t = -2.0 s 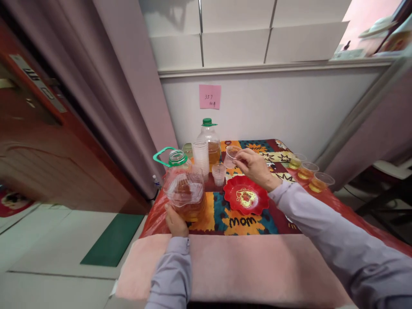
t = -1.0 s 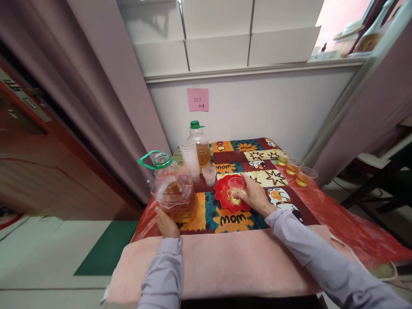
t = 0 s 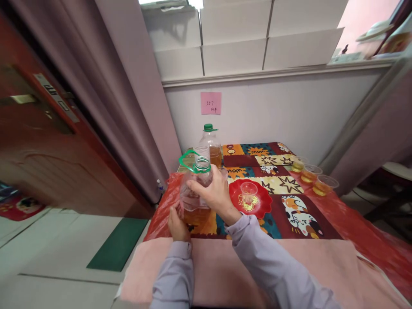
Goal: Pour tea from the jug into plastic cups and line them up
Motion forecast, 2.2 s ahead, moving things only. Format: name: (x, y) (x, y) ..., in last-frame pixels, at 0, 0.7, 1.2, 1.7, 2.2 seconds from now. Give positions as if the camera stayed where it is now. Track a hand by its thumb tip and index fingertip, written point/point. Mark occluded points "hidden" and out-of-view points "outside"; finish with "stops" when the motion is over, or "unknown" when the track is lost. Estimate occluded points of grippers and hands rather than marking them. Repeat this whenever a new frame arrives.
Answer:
open tea jug with green handle and pink label: (196, 194) (215, 197) (213, 196) (201, 193) (200, 194)
left hand: (173, 205)/(183, 200) (187, 202)/(190, 196) (187, 201)/(194, 195) (171, 199)/(180, 190) (167, 201)/(174, 191)
right hand: (186, 182)/(200, 173) (232, 187)/(237, 174) (228, 188)/(228, 175) (224, 185)/(222, 170) (229, 184)/(222, 175)

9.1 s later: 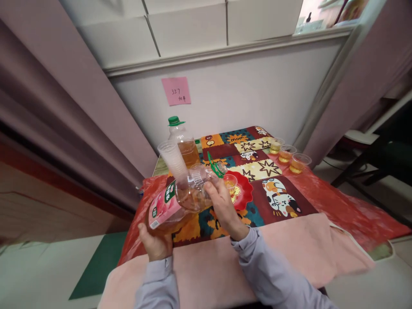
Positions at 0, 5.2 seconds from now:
right hand: (206, 181)/(204, 176) (203, 171)/(203, 172)

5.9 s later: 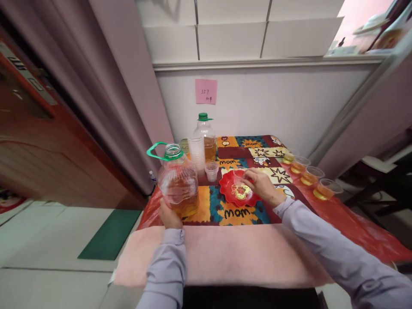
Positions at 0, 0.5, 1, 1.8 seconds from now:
open tea jug with green handle and pink label: hidden hidden (188, 182) (203, 185)
right hand: (241, 179)/(243, 181) (241, 181)/(242, 173) (183, 179)/(198, 153) (219, 172)/(221, 161)

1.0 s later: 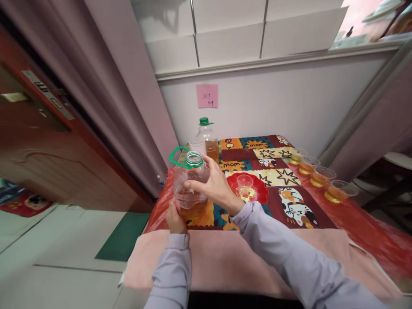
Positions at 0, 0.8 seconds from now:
open tea jug with green handle and pink label: (191, 186) (206, 188)
left hand: (172, 201)/(181, 199) (182, 199)/(188, 192)
right hand: (183, 184)/(199, 158) (219, 177)/(222, 165)

